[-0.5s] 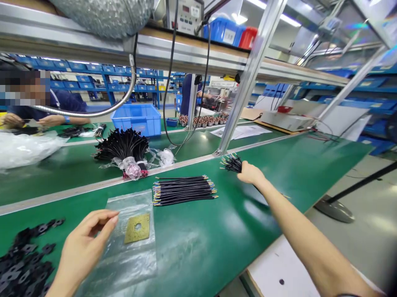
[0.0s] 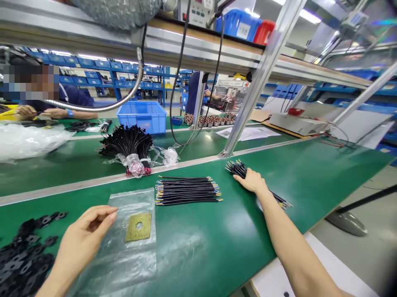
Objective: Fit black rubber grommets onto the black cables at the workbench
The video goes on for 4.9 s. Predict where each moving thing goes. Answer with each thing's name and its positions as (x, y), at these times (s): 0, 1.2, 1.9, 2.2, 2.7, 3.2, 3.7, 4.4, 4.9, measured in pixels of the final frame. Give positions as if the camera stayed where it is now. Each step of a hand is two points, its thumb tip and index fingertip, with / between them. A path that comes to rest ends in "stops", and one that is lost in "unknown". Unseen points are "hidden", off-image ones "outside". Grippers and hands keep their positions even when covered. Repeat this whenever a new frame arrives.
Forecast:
bundle of black cables with grommets: (257, 184) (259, 186) (247, 183) stops
black cable: hidden hidden hidden (197, 228) (197, 239) (199, 228) (197, 228) (193, 227) (194, 225)
black rubber grommet: hidden hidden hidden hidden (62, 219) (138, 231) (147, 227) (149, 228) (151, 228)
right hand: (235, 175)/(246, 172) (225, 173)/(233, 166) (176, 247)/(174, 213) (179, 229)/(176, 229) (177, 246)/(170, 245) (176, 226)/(174, 229) (173, 229)/(169, 233) (172, 228)/(166, 234) (176, 225)/(168, 226)

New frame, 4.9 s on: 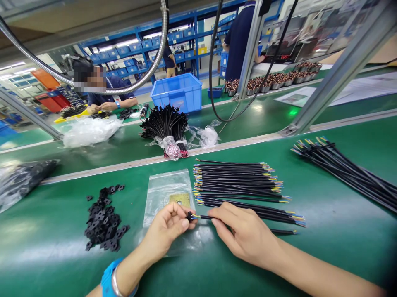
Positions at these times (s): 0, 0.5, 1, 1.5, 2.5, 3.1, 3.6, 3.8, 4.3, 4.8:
black cable: (243, 225) (248, 230) (245, 234) (244, 246) (236, 257) (251, 258) (244, 254) stops
black rubber grommet: (190, 217) (192, 219) (198, 230) (206, 246) (209, 256) (212, 262) stops
black rubber grommet: hidden hidden hidden hidden hidden hidden (136, 186) (163, 198) (178, 208) (186, 208)
left hand: (190, 222)/(184, 220) (192, 226)/(188, 216) (204, 243)/(197, 226) (210, 256)/(210, 241) (134, 189)/(133, 182) (141, 201)/(139, 194) (136, 190)/(139, 187) (163, 198)/(166, 193) (181, 211)/(182, 204) (184, 210)/(187, 210)
right hand: (218, 220)/(209, 218) (220, 227)/(211, 227) (219, 236)/(214, 238) (216, 247)/(216, 257) (214, 257)/(217, 265) (218, 264)/(221, 266) (219, 205)/(218, 206) (222, 201)/(221, 204) (222, 212)/(217, 213) (220, 215)/(217, 216)

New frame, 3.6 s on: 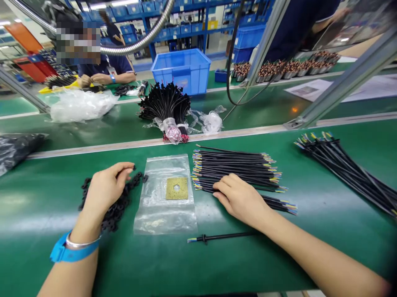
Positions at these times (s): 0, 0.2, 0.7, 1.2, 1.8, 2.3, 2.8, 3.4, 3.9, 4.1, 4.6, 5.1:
black cable: (245, 198) (246, 200) (251, 201) (247, 203) (248, 207) (253, 206) (249, 220) (248, 228) (242, 224) (241, 229) (237, 229) (237, 229)
black rubber grommet: (133, 167) (161, 181) (175, 191) (183, 192) (187, 200) (189, 201) (196, 216) (204, 221) (205, 226) (203, 231) stops
left hand: (133, 171)/(136, 169) (161, 180)/(165, 177) (180, 195)/(180, 188) (182, 194)/(185, 194) (189, 196)/(182, 203) (191, 206)/(184, 203) (203, 225)/(197, 213) (206, 227)/(210, 221) (187, 214)/(191, 195) (144, 175)/(142, 166) (139, 178)/(137, 177) (138, 179)/(142, 177)
right hand: (217, 191)/(216, 192) (221, 187)/(219, 190) (221, 197)/(216, 199) (220, 200)/(215, 201) (215, 204)/(208, 203) (219, 204)/(212, 203) (217, 220)/(210, 222) (213, 222)/(214, 234) (211, 224)/(215, 233) (210, 233)/(214, 237) (219, 199)/(219, 202) (225, 192)/(226, 198)

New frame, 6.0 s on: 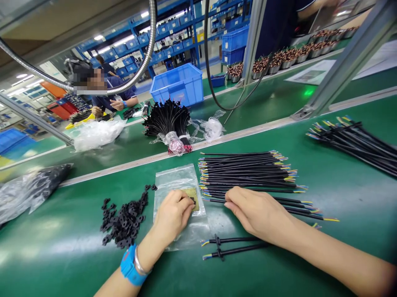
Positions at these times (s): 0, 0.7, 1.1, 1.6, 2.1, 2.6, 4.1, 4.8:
black cable: (267, 210) (258, 216) (256, 218) (256, 228) (256, 236) (255, 228) (253, 234) (253, 234)
black rubber grommet: (192, 200) (197, 210) (202, 217) (209, 228) (215, 234) (216, 232) (215, 237) (215, 237)
black rubber grommet: hidden hidden hidden hidden hidden (153, 186) (195, 202) (197, 209)
left hand: (192, 204)/(195, 204) (195, 205)/(191, 214) (204, 224)/(195, 218) (217, 238)/(214, 223) (222, 243)/(221, 226) (154, 187)/(153, 180) (193, 205)/(196, 196) (198, 211)/(191, 203)
right hand: (230, 202)/(231, 206) (225, 211)/(219, 211) (225, 220)/(219, 219) (225, 231)/(221, 235) (224, 230)/(225, 245) (225, 231)/(221, 234) (226, 208)/(222, 209) (227, 211)/(222, 213)

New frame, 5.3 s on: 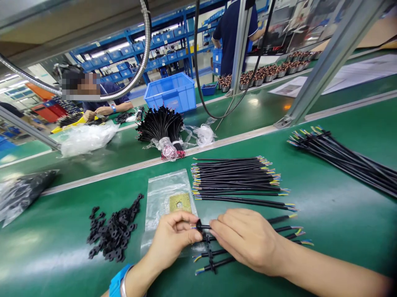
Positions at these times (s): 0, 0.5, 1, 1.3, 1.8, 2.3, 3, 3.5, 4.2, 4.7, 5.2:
black cable: (245, 224) (244, 236) (242, 230) (240, 224) (238, 231) (238, 230) (239, 237) stops
black rubber grommet: (199, 226) (205, 238) (205, 232) (206, 232) (207, 237) (205, 238) (207, 242) stops
black cable: hidden hidden hidden hidden hidden (240, 204) (246, 206) (240, 216) (242, 216) (242, 227) (244, 234)
black rubber grommet: hidden hidden hidden hidden (139, 190) (155, 191) (171, 199) (185, 207) (190, 214) (198, 230) (206, 238)
left hand: (204, 238)/(196, 222) (211, 244)/(211, 237) (205, 239)/(203, 220) (146, 194)/(145, 187) (139, 192)/(140, 189) (157, 197)/(156, 188) (184, 214)/(196, 204) (180, 206)/(175, 196) (185, 221)/(184, 209) (202, 237)/(200, 226) (209, 243)/(210, 233)
right hand: (216, 232)/(214, 234) (216, 235)/(215, 247) (214, 229)/(215, 238) (214, 231)/(214, 235) (215, 235)/(216, 242) (212, 236)/(212, 243) (218, 202)/(218, 204) (216, 217)/(208, 215) (218, 220)/(211, 218) (217, 234)/(212, 235) (216, 236)/(215, 248)

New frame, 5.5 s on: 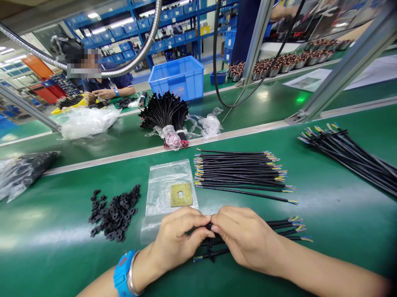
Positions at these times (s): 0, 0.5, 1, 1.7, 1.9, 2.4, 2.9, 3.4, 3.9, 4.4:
black cable: (247, 194) (247, 194) (245, 197) (250, 195) (252, 196) (247, 203) (249, 211) (244, 211) (247, 227) (247, 210)
black rubber grommet: hidden hidden (136, 184) (175, 195) (180, 197) (185, 198) (190, 200) (197, 210) (209, 229) (208, 207)
left hand: (212, 233)/(213, 222) (151, 186)/(148, 177) (138, 185)/(140, 182) (176, 192)/(172, 194) (180, 195)/(177, 194) (187, 202)/(197, 188) (189, 198)/(181, 191) (201, 220)/(190, 198) (212, 237)/(213, 223) (180, 203)/(179, 184)
right hand: (219, 225)/(221, 239) (215, 241)/(220, 248) (222, 197)/(220, 194) (222, 193)/(223, 196) (223, 192)/(223, 197) (223, 197)/(218, 197) (218, 204)/(214, 207) (218, 215)/(214, 215) (217, 227)/(218, 238) (217, 210)/(211, 211)

